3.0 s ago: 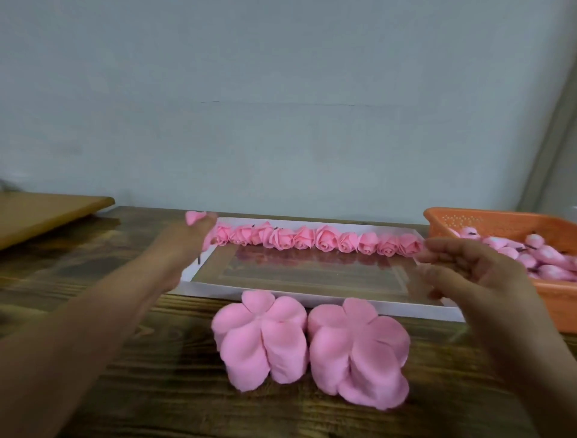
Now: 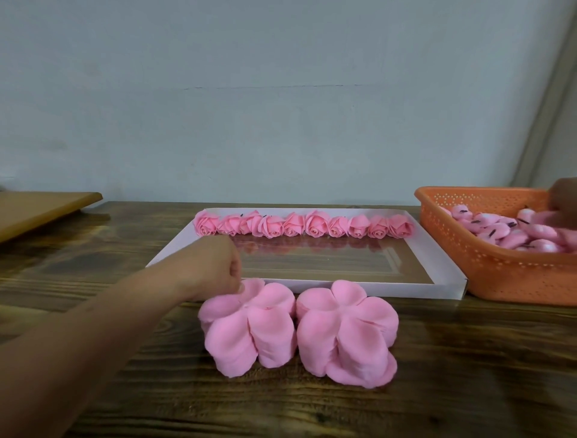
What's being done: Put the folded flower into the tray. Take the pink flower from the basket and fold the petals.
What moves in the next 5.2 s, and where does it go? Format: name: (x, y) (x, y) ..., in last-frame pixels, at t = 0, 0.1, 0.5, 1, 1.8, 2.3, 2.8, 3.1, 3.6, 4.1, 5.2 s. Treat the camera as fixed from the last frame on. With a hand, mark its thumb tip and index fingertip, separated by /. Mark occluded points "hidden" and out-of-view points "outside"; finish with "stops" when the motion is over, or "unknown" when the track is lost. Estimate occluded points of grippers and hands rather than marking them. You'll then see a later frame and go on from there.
pink flower bud with stem: hidden (536, 213) (485, 176) (375, 260) (372, 207) (385, 211) (364, 243) (363, 258) (373, 250) (364, 255) (360, 260)
pink five-petal sheet: (247, 308) (246, 308) (273, 283) (344, 266) (337, 227) (329, 246) (341, 261) (344, 268) (353, 272) (347, 261) (347, 274)
left hand: (239, 282)/(233, 288) (236, 280)/(237, 289) (252, 253)/(257, 248) (321, 231)/(339, 224) (326, 208)/(354, 209) (326, 233)/(333, 234) (355, 244)/(374, 245) (346, 246)/(364, 250) (375, 271)/(388, 271) (340, 246)/(357, 266) (349, 257)/(357, 260)

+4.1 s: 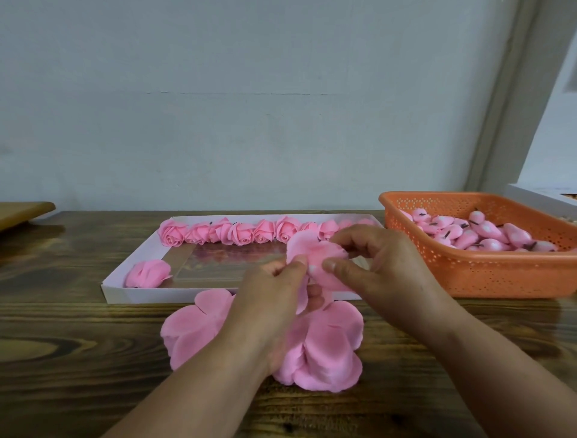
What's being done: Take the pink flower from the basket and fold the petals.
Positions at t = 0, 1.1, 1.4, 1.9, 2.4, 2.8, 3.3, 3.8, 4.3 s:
pink flower bud with stem: (328, 260) (325, 266) (318, 262) (318, 263) (319, 262) (315, 267) (319, 265) (313, 269) (321, 280)
pink five-petal sheet: (314, 266) (313, 279) (309, 276) (308, 279) (312, 282) (307, 286) (316, 287) (310, 291) (319, 306)
left hand: (305, 252)/(322, 271) (315, 263)/(323, 265) (309, 259)/(314, 257) (307, 264)/(319, 262) (304, 255)/(321, 261) (293, 255)/(308, 270) (305, 242)/(329, 260) (306, 268)/(315, 267) (310, 248)/(342, 280)
right hand: (323, 262)/(319, 257) (324, 282)/(318, 262) (317, 278)/(325, 250) (311, 277)/(311, 260) (312, 273)/(309, 259) (309, 283)/(303, 265) (316, 278)/(314, 263) (309, 282)/(303, 267) (316, 294)/(314, 263)

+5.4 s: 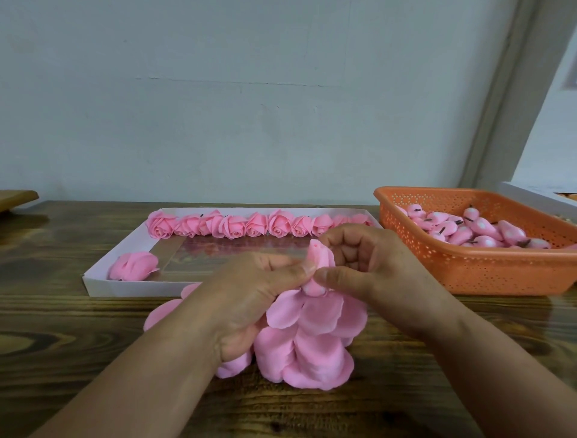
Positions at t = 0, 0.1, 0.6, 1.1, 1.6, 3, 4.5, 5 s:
pink flower bud with stem: (318, 266) (318, 267) (322, 279) (330, 264) (324, 266) (325, 262) (322, 288) (342, 260)
pink five-petal sheet: (313, 300) (313, 300) (319, 309) (324, 285) (318, 285) (331, 284) (319, 318) (336, 279)
left hand: (319, 266)/(324, 288) (321, 272)/(323, 290) (323, 268)/(327, 296) (292, 256)/(304, 264) (293, 253)/(312, 272) (307, 243)/(330, 262) (308, 250)/(326, 268) (333, 286)/(337, 255)
right hand: (309, 275)/(310, 256) (310, 274)/(305, 257) (319, 257)/(319, 274) (333, 242)/(332, 259) (325, 251)/(321, 263) (325, 249)/(327, 260) (319, 275)/(327, 277) (346, 249)/(350, 249)

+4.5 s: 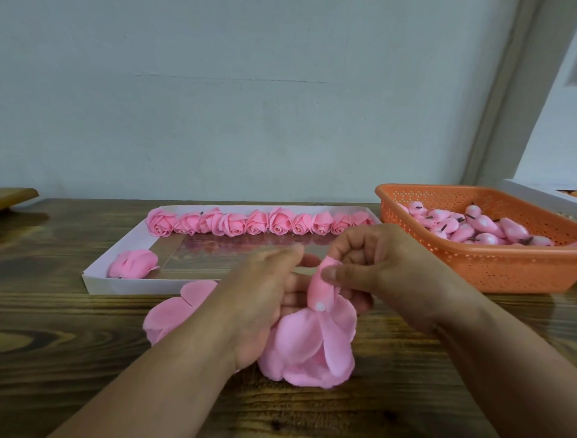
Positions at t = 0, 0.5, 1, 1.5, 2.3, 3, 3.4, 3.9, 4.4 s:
pink flower bud with stem: (323, 285) (342, 257) (335, 263) (330, 263) (330, 265) (327, 277) (329, 276) (334, 282) (331, 285)
pink five-petal sheet: (319, 316) (337, 276) (331, 284) (321, 292) (318, 294) (318, 297) (323, 277) (332, 282) (331, 286)
left hand: (308, 247)/(327, 266) (334, 284)/(337, 252) (332, 263)/(319, 254) (330, 264)/(342, 253) (327, 260)/(341, 278) (335, 284)/(346, 286) (309, 301)/(338, 285) (342, 303)/(337, 292) (340, 287)/(315, 269)
right hand: (320, 272)/(328, 274) (347, 246)/(351, 247) (339, 253)/(345, 256) (337, 254)/(337, 263) (329, 252)/(340, 263) (326, 261)/(328, 267) (334, 261)/(339, 265) (337, 267)/(340, 273) (319, 262)/(338, 280)

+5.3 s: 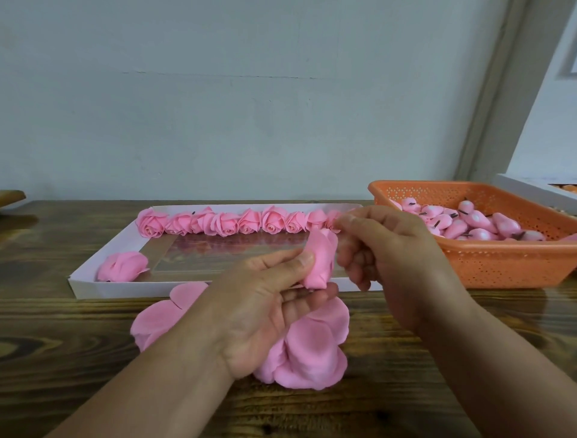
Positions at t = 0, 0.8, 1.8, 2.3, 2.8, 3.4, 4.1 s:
pink flower bud with stem: (318, 259) (312, 248) (311, 252) (314, 264) (371, 229) (375, 228) (370, 230)
pink five-petal sheet: (318, 261) (312, 250) (311, 254) (314, 266) (371, 230) (374, 230) (369, 231)
pink five-petal sheet: (311, 331) (311, 331) (311, 331) (311, 331) (311, 331) (306, 314) (303, 304)
left hand: (315, 262)/(336, 259) (309, 252)/(328, 251) (323, 255)/(330, 241) (326, 274)/(334, 251) (285, 257)/(295, 245) (298, 285)/(304, 287) (296, 275)/(304, 268)
right hand: (340, 219)/(334, 237) (310, 252)/(321, 252) (303, 247)/(317, 257) (310, 253)/(317, 260) (375, 212)/(382, 219) stops

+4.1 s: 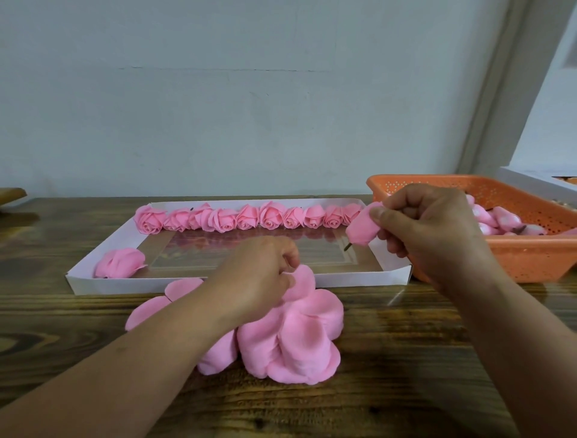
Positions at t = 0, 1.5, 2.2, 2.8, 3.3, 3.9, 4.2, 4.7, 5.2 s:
pink flower bud with stem: (364, 225) (329, 241) (317, 263) (317, 259) (311, 283) (318, 269) (319, 268) (321, 276) (329, 280)
pink five-petal sheet: (363, 227) (328, 243) (317, 264) (316, 261) (311, 286) (318, 271) (319, 270) (321, 277) (329, 282)
pink five-petal sheet: (296, 300) (311, 268) (305, 288) (296, 281) (312, 302) (314, 298) (312, 297) (314, 305) (318, 304)
left hand: (291, 271)/(299, 263) (293, 264)/(319, 268) (312, 270)/(324, 271) (291, 262)/(309, 282) (293, 251)/(324, 299) (294, 224)/(337, 273) (320, 275)/(332, 272) (328, 290)/(330, 280) (322, 282)/(335, 289)
right hand: (371, 206)/(377, 216) (332, 225)/(342, 235) (312, 248)/(317, 254) (319, 244)/(325, 251) (298, 270)/(302, 280) (310, 257)/(314, 261) (317, 249)/(324, 255) (318, 270)/(312, 265) (326, 270)/(321, 269)

